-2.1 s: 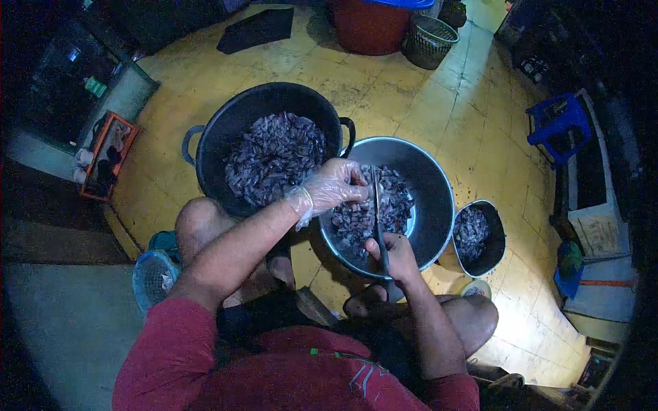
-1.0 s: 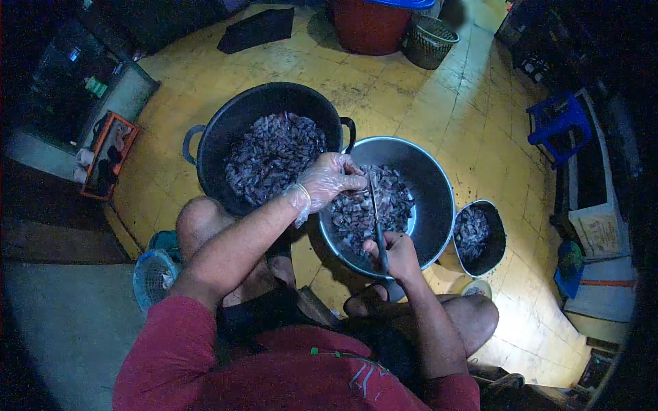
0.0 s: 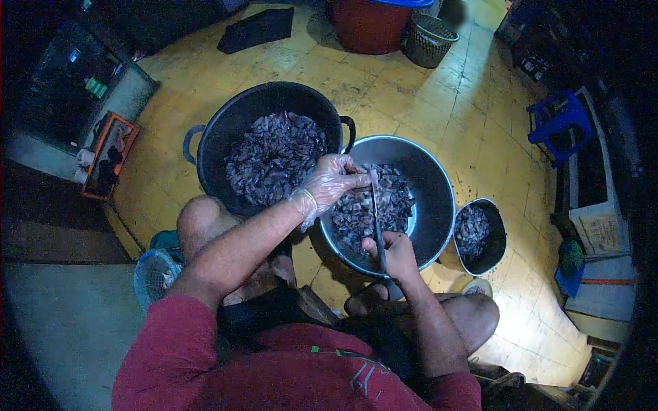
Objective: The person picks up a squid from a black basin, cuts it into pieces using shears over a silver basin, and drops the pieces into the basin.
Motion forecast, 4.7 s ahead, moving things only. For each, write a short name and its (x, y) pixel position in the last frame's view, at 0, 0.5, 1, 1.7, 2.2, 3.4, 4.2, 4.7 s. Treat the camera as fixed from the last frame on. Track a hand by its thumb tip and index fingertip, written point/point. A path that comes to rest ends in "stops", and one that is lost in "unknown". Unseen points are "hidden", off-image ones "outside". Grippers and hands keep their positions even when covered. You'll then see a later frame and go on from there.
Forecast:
handful of squid: hidden hidden hidden hidden hidden (298, 156) (368, 180) (368, 175)
left hand: (370, 181)/(366, 177) (371, 185)/(365, 180) (367, 186)/(361, 178) (364, 178)/(356, 173) (373, 193)/(361, 191) (299, 154)/(297, 150) (365, 183)/(360, 176) (362, 173)/(357, 170)
right hand: (362, 242)/(375, 253) (365, 239)/(379, 248) (363, 241)/(374, 247) (363, 243)/(372, 251) (358, 244)/(374, 247) (370, 232)/(380, 235) (362, 243)/(370, 248) (363, 241)/(367, 247)

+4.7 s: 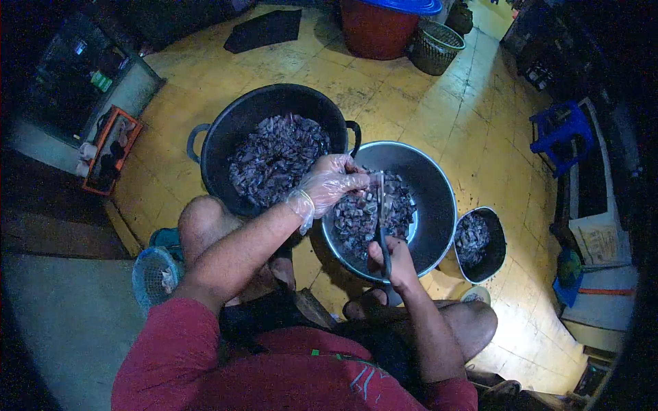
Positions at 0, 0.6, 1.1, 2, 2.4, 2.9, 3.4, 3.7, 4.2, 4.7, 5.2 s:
black-handled shears: (382, 232) (385, 236) (400, 219) (377, 234) (384, 231) (391, 228) (381, 233) (392, 230) (403, 221) (394, 223) (373, 236)
handful of squid: (373, 181) (371, 194) hidden hidden hidden hidden hidden hidden hidden hidden hidden
handful of squid: hidden hidden hidden (368, 181) (372, 184) (372, 179) (370, 186) (372, 196) hidden hidden hidden
left hand: (368, 179)/(362, 176) (376, 206)/(369, 206) (289, 179)/(287, 178) (365, 182)/(362, 178) (371, 188)/(365, 183) (366, 179)/(363, 176) (368, 190)/(364, 187) (373, 201)/(373, 198) (288, 168)/(287, 168) (286, 180)/(285, 174) (349, 165)/(346, 154)
right hand: (366, 246)/(369, 252) (369, 247)/(382, 256) (380, 233)/(387, 243) (362, 250)/(366, 253) (367, 245)/(375, 255) (373, 241)/(375, 248) (364, 248)/(376, 258) (373, 242)/(385, 249) (385, 231)/(392, 245) (378, 234)/(384, 244) (359, 255)/(364, 256)

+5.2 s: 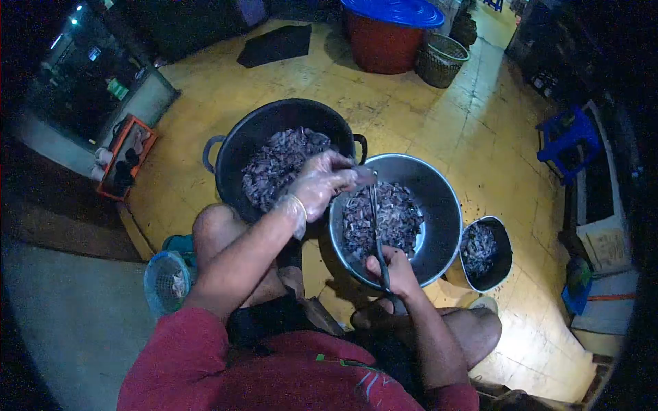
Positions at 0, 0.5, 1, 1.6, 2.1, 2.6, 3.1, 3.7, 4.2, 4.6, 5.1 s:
black-handled shears: (378, 242) (386, 239) (392, 236) (385, 241) (384, 242) (385, 241) (412, 225) (402, 231) (391, 238) stops
handful of squid: (362, 177) (372, 193) (375, 188) (374, 202) (376, 191) (379, 207) hidden hidden hidden hidden hidden
handful of squid: hidden hidden hidden hidden hidden hidden hidden hidden (318, 163) (378, 195) (380, 203)
left hand: (354, 174)/(351, 165) (368, 196)/(365, 189) (369, 191)/(365, 184) (371, 209)/(369, 205) (371, 194)/(368, 187) (375, 212)/(370, 208) (372, 216)/(369, 213) (293, 203)/(293, 200) (323, 161)/(318, 160) (378, 195)/(373, 189) (375, 206)/(372, 201)
right hand: (364, 261)/(369, 263) (371, 255)/(380, 263) (375, 251)/(378, 257) (367, 257)/(378, 266) (367, 254)/(374, 261) (369, 255)/(378, 265) (395, 235)/(398, 249) (386, 240)/(394, 251) (376, 247)/(384, 249) (371, 253)/(373, 255) (372, 252)/(380, 260)

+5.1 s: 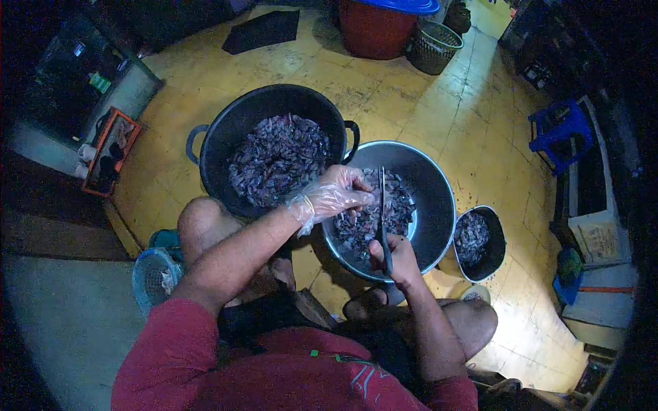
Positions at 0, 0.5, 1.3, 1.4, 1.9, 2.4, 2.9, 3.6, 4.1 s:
black-handled shears: (383, 230) (382, 232) (389, 230) (381, 232) (379, 236) (397, 220) (402, 221) (391, 224) (379, 236)
handful of squid: (374, 194) (370, 184) (373, 184) (372, 181) (367, 190) hidden hidden hidden hidden
left hand: (370, 197)/(366, 192) (366, 184)/(363, 178) (366, 187)/(366, 182) (365, 184)/(364, 179) (366, 200)/(362, 198) (372, 233)/(373, 225) (296, 192)/(291, 188) (294, 190)/(289, 189) (338, 155)/(345, 149)
right hand: (366, 246)/(374, 252) (367, 245)/(368, 248) (372, 241)/(374, 245) (366, 246)/(368, 247) (360, 250)/(377, 256) (382, 231)/(385, 243) (382, 231)/(385, 238) (375, 234)/(382, 241) (364, 244)/(372, 243)

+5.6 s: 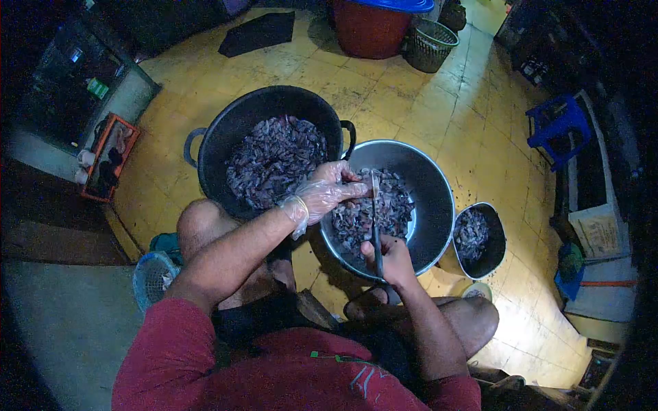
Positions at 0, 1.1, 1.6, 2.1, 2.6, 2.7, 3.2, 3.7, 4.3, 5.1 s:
black-handled shears: (376, 232) (374, 233) (375, 232) (385, 228) (374, 233) (373, 233) (373, 233) (378, 231) (373, 234) (404, 217)
handful of squid: (367, 186) (369, 188) (367, 199) (368, 196) (363, 189) (361, 187) (361, 196) (364, 185) (364, 201) hidden
left hand: (366, 188)/(358, 183) (362, 189)/(360, 183) (365, 200)/(361, 196) (365, 198)/(365, 194) (360, 188)/(356, 185) (359, 188)/(355, 184) (361, 201)/(357, 196) (361, 185)/(358, 181) (361, 205)/(356, 201) (362, 208)/(358, 206)
right hand: (361, 245)/(370, 252) (358, 246)/(368, 254) (359, 245)/(372, 255) (365, 242)/(377, 252) (358, 248)/(371, 258) (358, 250)/(373, 258) (358, 250)/(371, 258) (361, 245)/(369, 251) (357, 250)/(370, 259) (388, 227)/(394, 241)

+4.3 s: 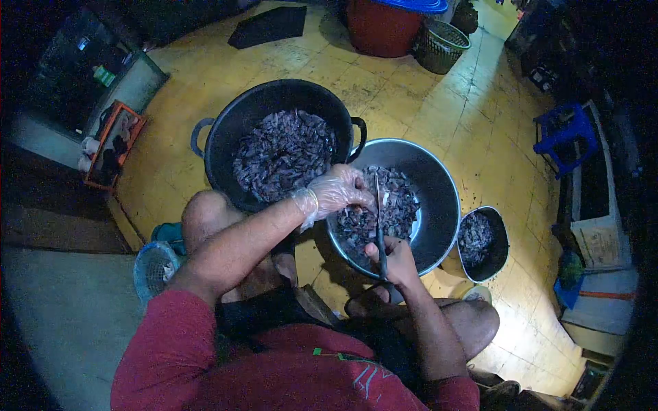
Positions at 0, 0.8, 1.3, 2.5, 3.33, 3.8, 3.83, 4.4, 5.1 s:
black-handled shears: (380, 232) (412, 216) (398, 224) (386, 229) (385, 229) (385, 230) (386, 230) (383, 230) (380, 230)
handful of squid: hidden hidden hidden (376, 176) (376, 189) (378, 192) (377, 191) (378, 186) (372, 184)
left hand: (371, 202)/(366, 198) (371, 206)/(367, 203) (284, 172)/(285, 170) (374, 178)/(367, 173) (377, 188)/(372, 183) (375, 200)/(370, 197) (375, 199)/(369, 197) (375, 190)/(371, 189) (374, 190)/(371, 187)
right hand: (364, 248)/(376, 258) (396, 225)/(400, 240) (382, 233)/(390, 241) (368, 244)/(374, 247) (370, 241)/(374, 246) (369, 244)/(381, 254) (369, 243)/(382, 253) (368, 243)/(380, 251) (363, 244)/(375, 253)

